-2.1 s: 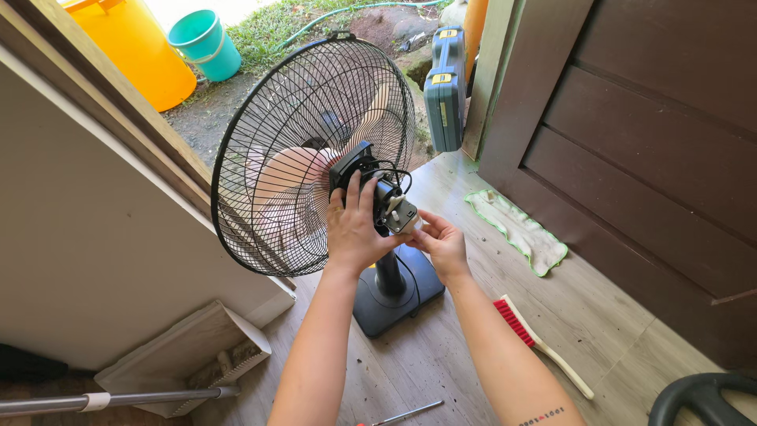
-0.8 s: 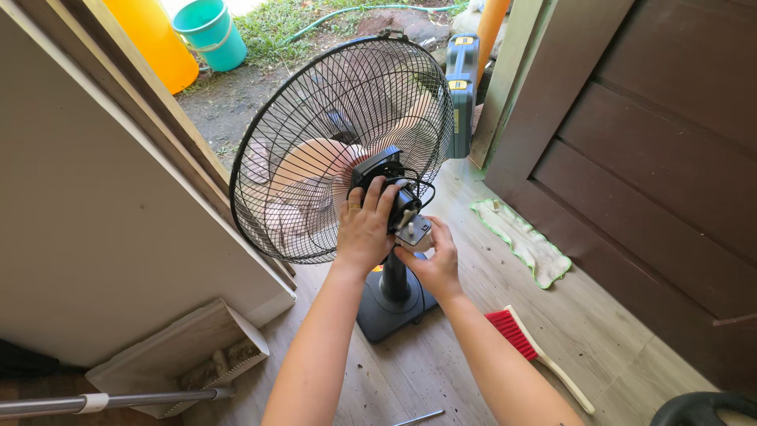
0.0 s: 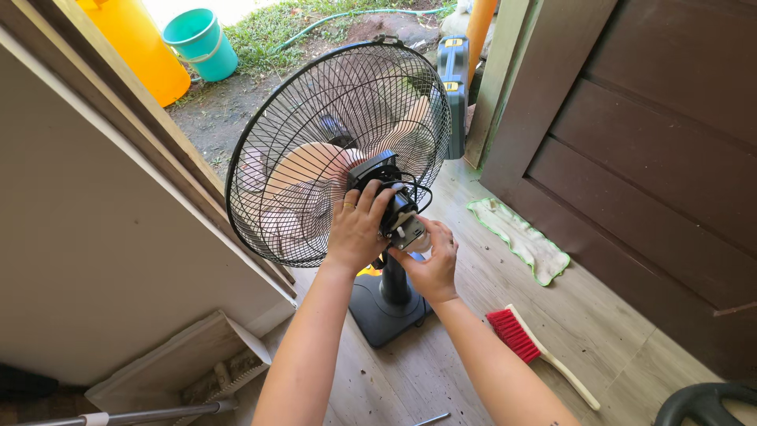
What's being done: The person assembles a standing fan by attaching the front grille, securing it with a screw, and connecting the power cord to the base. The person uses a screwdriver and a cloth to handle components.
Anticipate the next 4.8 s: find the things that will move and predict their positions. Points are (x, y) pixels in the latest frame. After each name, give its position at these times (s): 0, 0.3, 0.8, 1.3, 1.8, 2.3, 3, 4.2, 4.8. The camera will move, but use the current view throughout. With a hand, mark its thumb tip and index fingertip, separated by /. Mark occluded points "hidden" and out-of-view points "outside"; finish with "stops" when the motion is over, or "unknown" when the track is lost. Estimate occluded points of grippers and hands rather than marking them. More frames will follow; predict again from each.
black standing fan: (361, 187) (358, 187) (356, 188) (359, 186) (361, 185) (361, 184) (361, 183) (377, 178) (391, 181)
small metal and white plastic gearbox: (409, 233) (411, 229) (429, 240) (413, 228) (423, 229) (412, 226) (423, 218) (382, 244) (357, 243)
left hand: (385, 236)/(390, 187) (387, 235)/(390, 184) (388, 230)/(397, 185) (397, 233)/(397, 184) (392, 232)/(400, 185) (396, 233)/(395, 185) (398, 226)/(399, 179) (364, 242)/(381, 193) (379, 245)/(342, 228)
right hand: (393, 249)/(419, 218) (395, 243)/(414, 218) (423, 261)/(432, 225) (399, 244)/(425, 215) (423, 247)/(429, 216) (401, 245)/(426, 217) (413, 238)/(433, 205) (370, 267)/(397, 235) (479, 228)/(499, 202)

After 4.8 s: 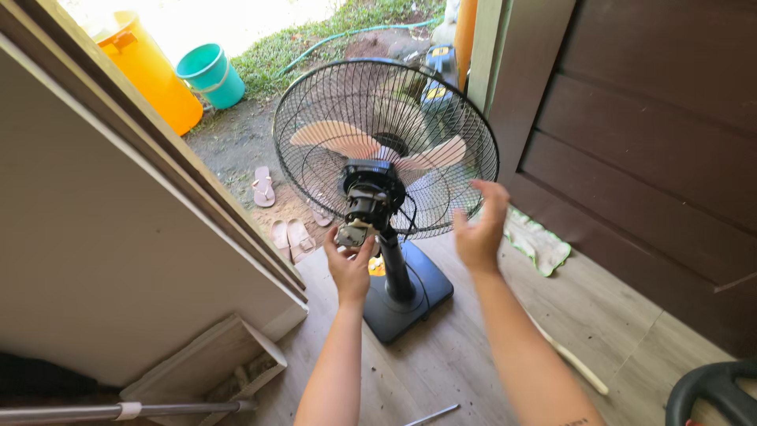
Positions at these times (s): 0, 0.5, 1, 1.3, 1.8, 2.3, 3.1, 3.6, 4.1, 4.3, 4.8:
black standing fan: (378, 180) (376, 181) (374, 182) (377, 179) (378, 177) (373, 180) (369, 165) (367, 167) (360, 174) (355, 175) (356, 181)
small metal and white plastic gearbox: (352, 237) (338, 232) (330, 228) (336, 223) (335, 225) (338, 222) (344, 219) (341, 222) (338, 224) (342, 223) (343, 230)
small screw: hidden hidden hidden hidden hidden hidden hidden hidden (376, 238) (374, 229) (389, 222)
left hand: (372, 237)/(339, 225) (352, 233)/(327, 227) (342, 230)/(318, 220) (343, 225)/(332, 219) (344, 225)/(331, 221) (350, 223)/(335, 217) (358, 223)/(339, 215) (355, 231)/(324, 209) (355, 226)/(332, 206) (356, 227)/(335, 207) (357, 230)/(336, 213)
right hand: (458, 214)/(472, 190) (479, 195)/(491, 178) (453, 214)/(487, 188) (457, 211)/(493, 188) (499, 209)/(502, 198) (411, 324)/(407, 318) (382, 356)/(382, 358) (376, 299)/(369, 301) (382, 239)/(378, 241) (384, 233)/(381, 232) (395, 227)/(393, 217)

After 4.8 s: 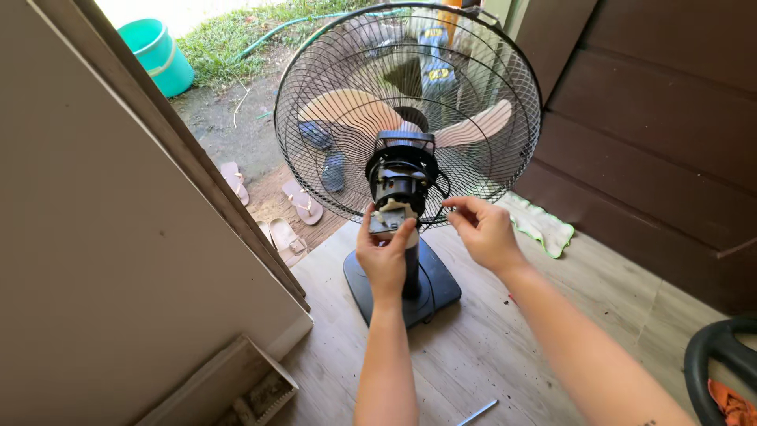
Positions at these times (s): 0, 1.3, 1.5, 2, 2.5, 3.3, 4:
black standing fan: (403, 163) (391, 168) (391, 168) (395, 171) (392, 168) (374, 162) (374, 164)
small metal and white plastic gearbox: (389, 220) (385, 212) (387, 216) (385, 221) (383, 220) (379, 207) (385, 210)
small screw: (441, 208) (413, 201) (416, 203) hidden hidden hidden hidden
left hand: (411, 219)/(376, 201) (409, 207)/(359, 195) (412, 210)/(358, 197) (407, 215)/(360, 203) (404, 213)/(357, 207) (399, 213)/(369, 193) (405, 224)/(375, 197)
right hand: (450, 213)/(446, 202) (413, 211)/(419, 191) (414, 212)/(419, 191) (415, 250)/(410, 240) (405, 263)/(410, 237) (381, 247)/(398, 232) (390, 249)/(402, 231)

